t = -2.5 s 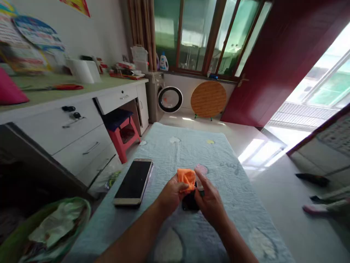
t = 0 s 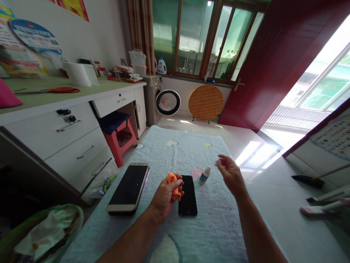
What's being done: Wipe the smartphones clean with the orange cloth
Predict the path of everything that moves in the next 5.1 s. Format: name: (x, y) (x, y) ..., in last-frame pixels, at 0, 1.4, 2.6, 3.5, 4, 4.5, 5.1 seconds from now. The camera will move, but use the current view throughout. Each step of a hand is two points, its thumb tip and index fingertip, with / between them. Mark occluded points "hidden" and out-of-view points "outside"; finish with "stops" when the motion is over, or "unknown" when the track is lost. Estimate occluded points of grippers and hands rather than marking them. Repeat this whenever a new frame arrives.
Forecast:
orange cloth: (174, 186) (174, 186) (185, 183) (190, 184) (199, 174) (188, 175) (186, 182)
small spray bottle: (205, 175) (205, 175) (218, 165) stops
clear bottle cap: (218, 162) (208, 166) (222, 159) stops
left hand: (183, 181)/(180, 178) (181, 179)/(179, 177) (187, 181)/(187, 176) (191, 187)/(187, 177) (183, 185)/(183, 176) (190, 224)/(184, 174) (190, 223)/(183, 174)
right hand: (218, 163)/(217, 157) (206, 170)/(204, 164) (190, 184)/(189, 178) (191, 187)/(188, 178) (201, 175)/(199, 169) (190, 179)/(184, 177) (186, 192)/(177, 192)

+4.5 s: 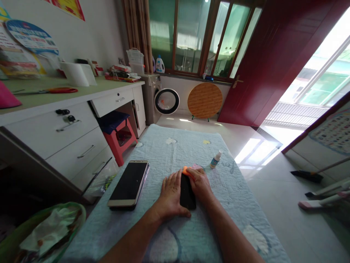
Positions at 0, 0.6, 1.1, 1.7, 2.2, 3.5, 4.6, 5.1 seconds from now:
orange cloth: (187, 171) (184, 178) (185, 195) (189, 197) (190, 187) (191, 188) (191, 174) (192, 170)
left hand: (189, 218)/(182, 170) (189, 217)/(181, 170) (188, 216)/(181, 170) (187, 215)/(181, 170) (187, 216)/(182, 172) (185, 210)/(183, 173) (184, 208)/(183, 172) (185, 210)/(184, 179)
right hand: (189, 175)/(182, 173) (184, 187)/(176, 187) (191, 204)/(182, 211) (197, 205)/(185, 207) (197, 191)/(188, 192) (195, 193)/(189, 194) (193, 176)/(188, 175) (193, 172)/(190, 173)

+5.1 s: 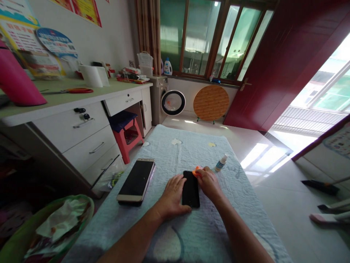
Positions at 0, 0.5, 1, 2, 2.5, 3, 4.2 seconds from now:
orange cloth: (196, 172) (186, 169) (190, 170) (187, 170) (187, 168) (197, 170) (201, 195)
right hand: (197, 174)/(194, 175) (186, 173)/(183, 174) (192, 173)/(186, 172) (188, 170)/(185, 171) (189, 169)/(186, 170) (199, 172)/(195, 172) (204, 199)/(199, 202)

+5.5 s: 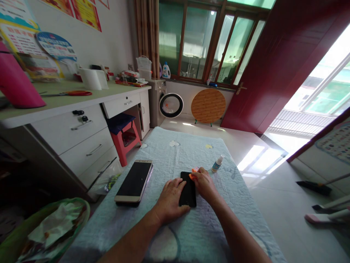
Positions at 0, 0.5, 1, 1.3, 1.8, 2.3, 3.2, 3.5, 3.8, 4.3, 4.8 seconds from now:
orange cloth: (193, 175) (184, 169) (186, 168) (193, 170) (195, 181) (198, 200) (192, 174) (187, 169) (182, 170) (181, 178) (181, 188)
left hand: (189, 210)/(188, 184) (190, 210)/(189, 184) (190, 210)/(188, 184) (189, 209)/(188, 183) (189, 210)/(188, 184) (188, 208)/(187, 183) (189, 210)/(188, 184) (190, 210)/(189, 185) (189, 210)/(188, 188) (189, 209)/(178, 171) (188, 204)/(179, 168)
right hand: (194, 177)/(190, 179) (185, 171)/(182, 172) (189, 171)/(185, 171) (195, 172)/(191, 172) (198, 183)/(195, 186) (201, 203)/(197, 208) (193, 176)/(189, 178) (186, 170)/(184, 171) (183, 171)/(180, 172) (178, 180)/(177, 183) (179, 196)/(179, 200)

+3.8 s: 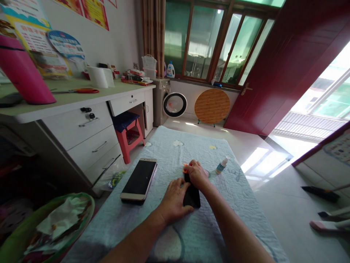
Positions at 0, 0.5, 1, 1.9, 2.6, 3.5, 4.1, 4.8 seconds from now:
orange cloth: (186, 170) (185, 178) (184, 188) (184, 195) (205, 194) (192, 187) (188, 184) (200, 198)
left hand: (193, 210)/(192, 188) (192, 209)/(182, 171) (192, 204)/(183, 168) (190, 207)/(187, 170) (189, 204)/(193, 187) (190, 208)/(193, 183) (189, 207)/(191, 175) (185, 206)/(191, 187)
right hand: (187, 171)/(184, 172) (182, 180)/(181, 182) (183, 195)/(183, 200) (185, 203)/(183, 208) (207, 198)/(201, 200) (192, 189)/(189, 193) (188, 187)/(186, 191) (200, 200)/(197, 206)

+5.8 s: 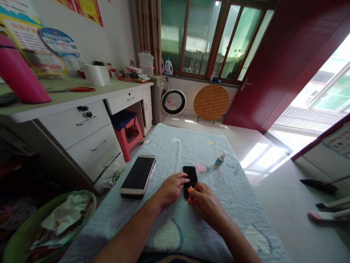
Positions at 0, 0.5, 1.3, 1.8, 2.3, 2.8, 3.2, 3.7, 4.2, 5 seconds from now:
orange cloth: (191, 194) (195, 192) (191, 193) (190, 192) (194, 192) (193, 193) (192, 193) (191, 194) (194, 193) (200, 192)
right hand: (194, 197)/(190, 202) (198, 198)/(193, 200) (193, 196)/(190, 198) (192, 198)/(190, 200) (197, 198)/(193, 198) (185, 194)/(183, 195) (189, 196)/(186, 197) (194, 197)/(191, 198) (183, 193)/(180, 194) (199, 194)/(199, 196)

